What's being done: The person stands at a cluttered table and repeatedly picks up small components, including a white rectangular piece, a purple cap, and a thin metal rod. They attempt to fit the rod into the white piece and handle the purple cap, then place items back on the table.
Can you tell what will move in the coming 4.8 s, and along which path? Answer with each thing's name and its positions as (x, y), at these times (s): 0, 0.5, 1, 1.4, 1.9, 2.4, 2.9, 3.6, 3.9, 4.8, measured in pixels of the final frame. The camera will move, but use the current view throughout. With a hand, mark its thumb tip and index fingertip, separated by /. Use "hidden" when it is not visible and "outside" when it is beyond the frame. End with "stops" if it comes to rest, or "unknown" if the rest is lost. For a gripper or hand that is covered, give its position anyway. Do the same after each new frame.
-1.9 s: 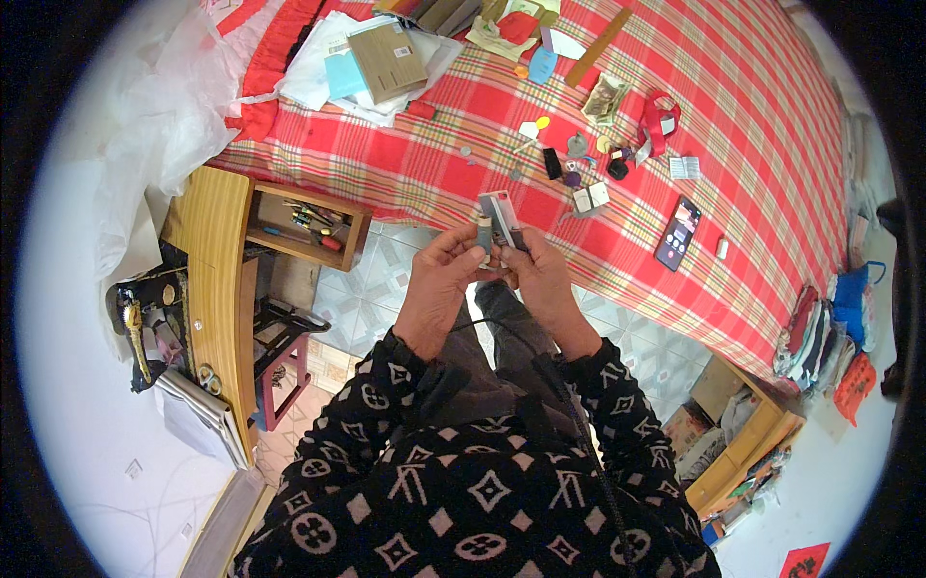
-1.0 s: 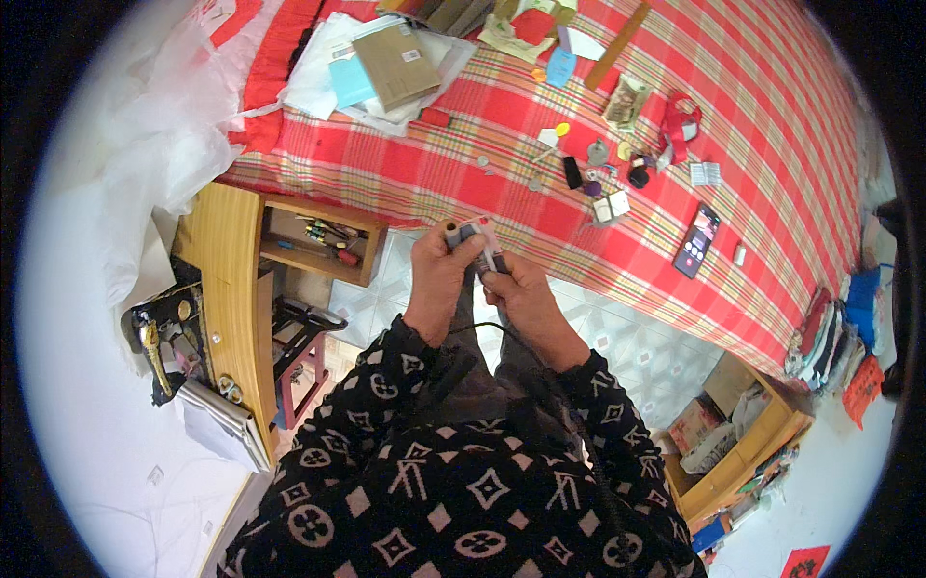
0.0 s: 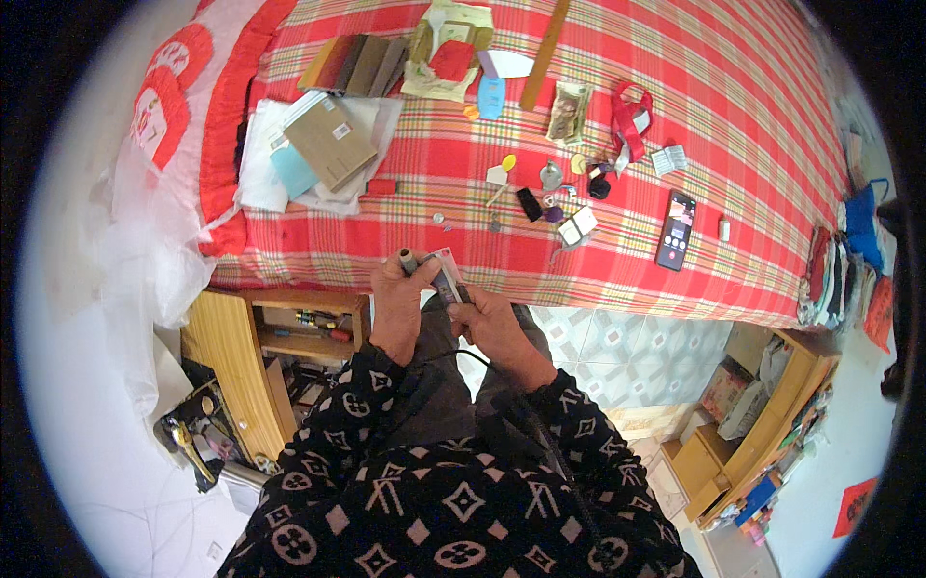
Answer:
flat grey and pink packet: (446, 277) (505, 248) (484, 262) (456, 257) (451, 262) (454, 261) (453, 258) (473, 240) (468, 254) (281, 315)
grey thread spool: (408, 262) (466, 271) (449, 261) (422, 259) (415, 264) (418, 261) (418, 257) (439, 243) (438, 254) (271, 322)
black thread spool: (599, 188) (599, 188) (599, 188) (585, 182) (555, 162) stops
keychain with red cord: (599, 169) (599, 169) (599, 169) (599, 169) (596, 167) (598, 168) (604, 191) (589, 200) (595, 197) (598, 188)
left hand: (434, 262)/(433, 267) (485, 279)/(490, 266) (472, 269)/(473, 262) (445, 267)/(445, 260) (438, 272)/(439, 266) (440, 270)/(442, 263) (440, 266)/(440, 259) (460, 253)/(460, 240) (461, 262)/(462, 246) (281, 321)/(275, 315)
right hand: (452, 306)/(449, 305) (498, 273)/(492, 283) (511, 279)/(508, 272) (597, 208)/(604, 193) (591, 179)/(605, 163) (591, 179)/(597, 179) (610, 199)/(611, 192) (598, 184)/(599, 187) (602, 186)/(600, 192) (610, 174)/(604, 178)

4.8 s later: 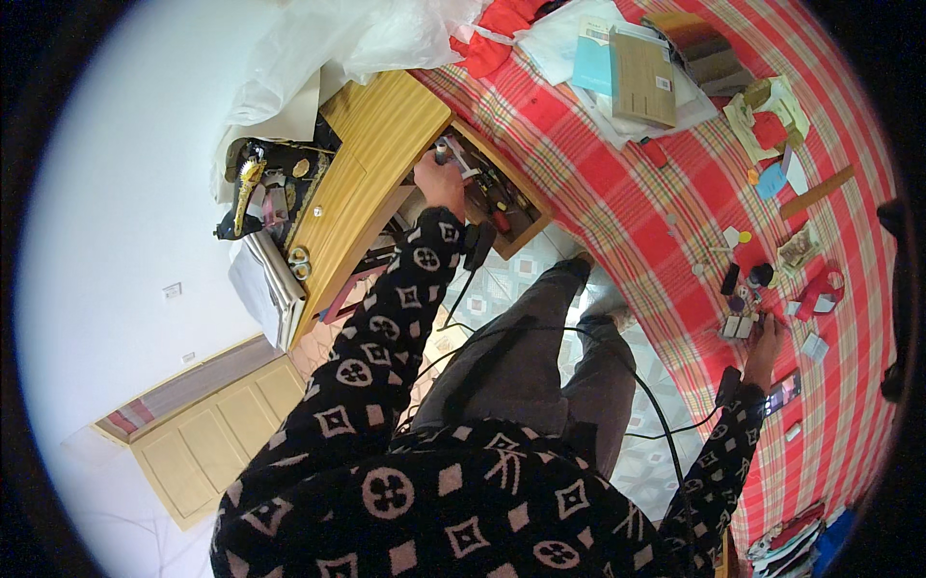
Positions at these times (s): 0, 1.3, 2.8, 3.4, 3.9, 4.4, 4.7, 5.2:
small silvery plastic wrapper: (758, 280) (758, 280) (758, 280) (757, 267) (645, 277) (574, 228) (456, 179) (452, 173)
left hand: (452, 161)/(450, 151) (458, 159)/(458, 149) (566, 187)/(577, 156) (609, 249)/(627, 232) (638, 280)/(642, 279) (561, 240)/(573, 220) (447, 182)/(448, 165) (443, 179)/(439, 171)
right hand: (773, 313)/(765, 310) (771, 316)/(765, 315) (763, 292)/(776, 282) (752, 273)/(762, 271) (648, 295)/(650, 285) (617, 282)/(624, 251) (644, 280)/(653, 258) (668, 232)/(673, 220)

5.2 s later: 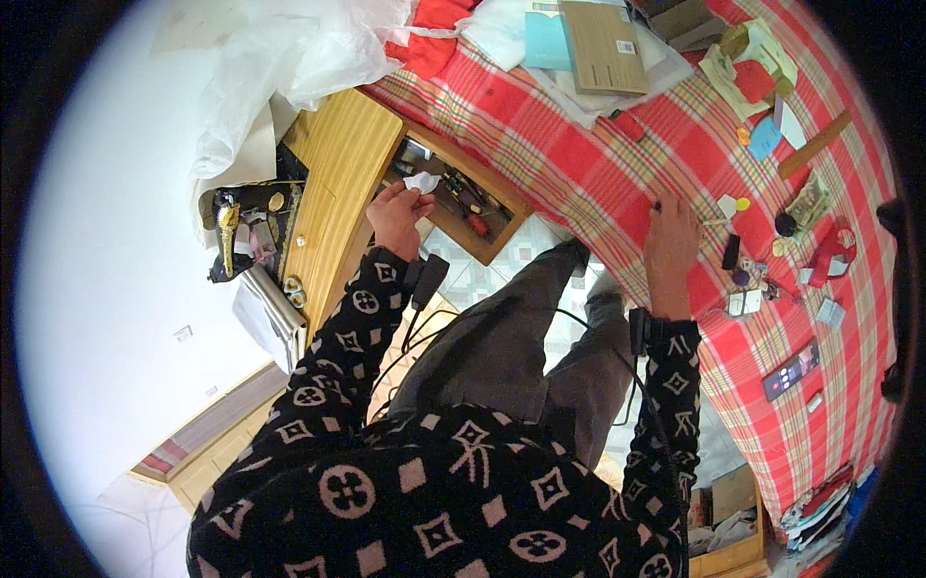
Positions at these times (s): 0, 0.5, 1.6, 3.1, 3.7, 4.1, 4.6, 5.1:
small yellow disc: (742, 204) (742, 204) (742, 204) (742, 204) (742, 204) (735, 202) (729, 194) (737, 182)
silver coin: (678, 233) (663, 235) hidden hidden hidden hidden hidden (746, 231)
left hand: (413, 190)/(409, 182) (420, 174)/(416, 166) (472, 187)/(480, 168) (487, 242)/(502, 235) (722, 216)/(727, 198) (723, 202)/(718, 190) (725, 196)/(716, 186) (728, 178)/(722, 186)
right hand: (658, 209)/(662, 195) (669, 239)/(673, 228) (685, 243)/(698, 243) (697, 236)/(699, 244) (692, 248)/(698, 239) (692, 247)/(696, 241) (690, 249)/(697, 242) (733, 238)/(747, 223)

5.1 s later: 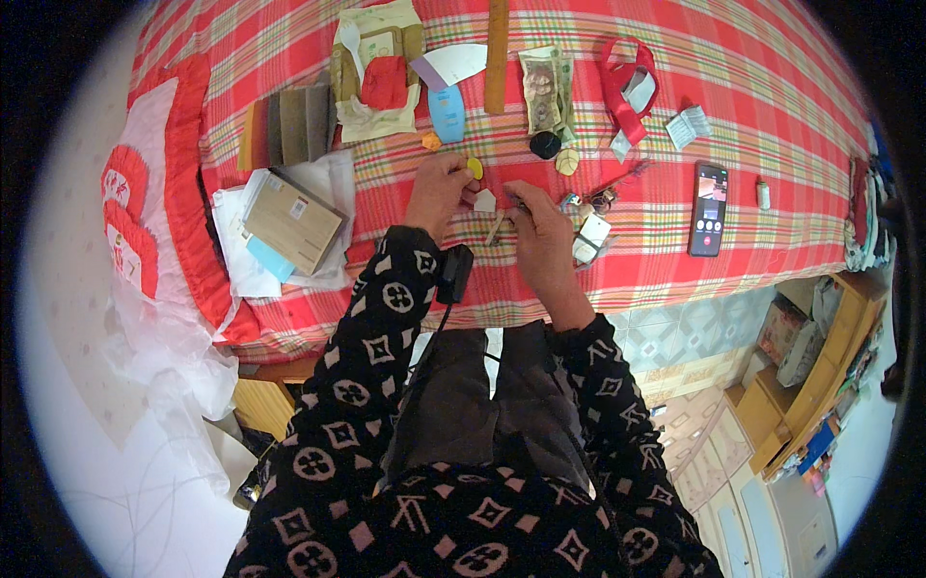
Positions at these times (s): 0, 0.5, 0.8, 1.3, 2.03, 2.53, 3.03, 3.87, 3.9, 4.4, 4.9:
black thread spool: (546, 144) (535, 142) (551, 159) (517, 125) stops
small yellow disc: (475, 168) (476, 164) (473, 160) (449, 171) (501, 229) (558, 297) (441, 364) hidden hidden hidden hidden
brownish banknote: (543, 91) (526, 83) (509, 83) stops
silver coin: (515, 204) (484, 180) stops
left hand: (471, 167)/(476, 176) (474, 170)/(476, 178) (482, 165)/(477, 178) (447, 175)/(454, 177) (495, 232)/(505, 227) (551, 291)/(559, 277) (442, 347)/(449, 341) (359, 381)/(352, 377) (360, 381)/(353, 377) (338, 386)/(326, 377) (398, 375)/(390, 361)
right hand: (518, 215)/(514, 191) (537, 156)/(544, 128) (550, 169)/(559, 141) (555, 199)/(556, 174) (516, 237)/(514, 221) (568, 300)/(569, 288) (521, 334)/(516, 324) (520, 345)/(516, 337) (522, 344)/(518, 336) (582, 284)/(585, 266) (596, 218)/(602, 205)

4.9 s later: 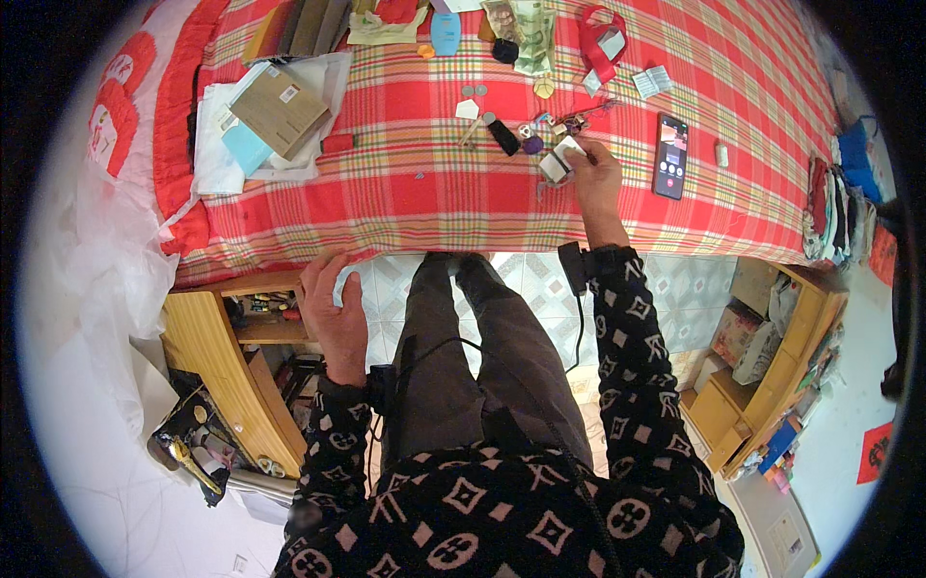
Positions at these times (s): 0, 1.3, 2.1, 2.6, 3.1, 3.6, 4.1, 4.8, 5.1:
white card wound with dark thread: (561, 160) (593, 164) (566, 195) (615, 242) (647, 292) (687, 319) (721, 363) (732, 401) (731, 423)
left hand: (350, 277)/(345, 257) (479, 217)/(483, 203) (556, 184)/(562, 171) (612, 215)/(616, 213) (652, 283)/(665, 256) (693, 313)/(707, 284) (739, 355)/(745, 330) (721, 422)/(731, 392) (733, 431)/(739, 408)
right hand: (565, 150)/(571, 142) (610, 187)/(615, 181) (587, 199)/(581, 183) (643, 248)/(628, 244) (661, 302)/(658, 279) (729, 328)/(720, 324) (733, 376)/(721, 375) (750, 414)/(740, 406) (740, 424)/(751, 403)

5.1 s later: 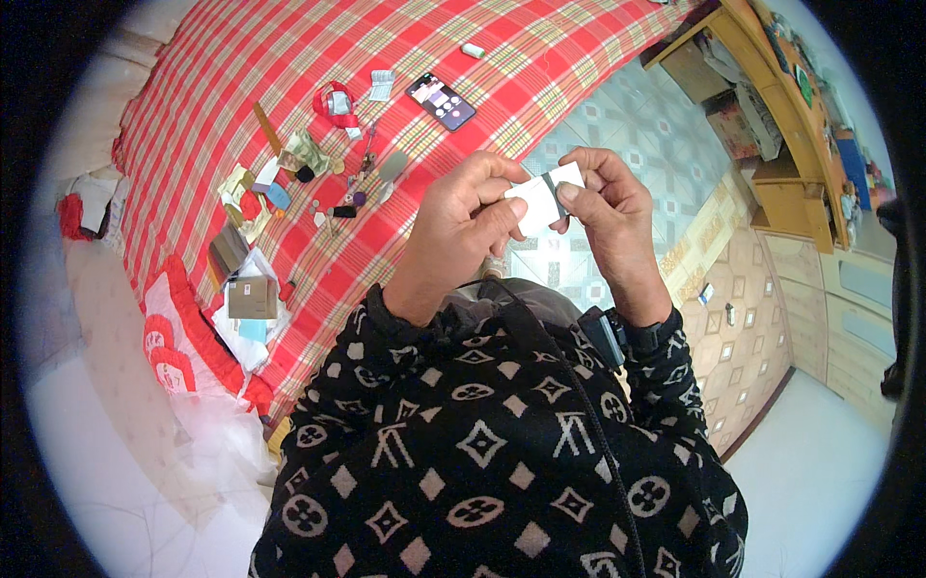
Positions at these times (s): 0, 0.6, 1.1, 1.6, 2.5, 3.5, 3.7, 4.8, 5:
white card wound with dark thread: (546, 198) (484, 188) (461, 174) (439, 179) (433, 215) (442, 212) (430, 230) (341, 253) (314, 271)
left hand: (524, 204)/(523, 182) (439, 171)/(462, 161) (410, 165)/(442, 162) (407, 187)/(419, 156) (410, 204)/(418, 181) (421, 206)/(433, 189) (418, 226)/(428, 210) (332, 259)/(329, 248) (309, 278)/(304, 268)
right hand: (562, 186)/(560, 161) (510, 180)/(511, 151) (476, 183)/(485, 166) (488, 180)/(485, 149) (574, 158)/(552, 164) (453, 225)/(454, 239) (459, 237)/(460, 252) (387, 275)/(392, 281) (391, 233)/(394, 234)

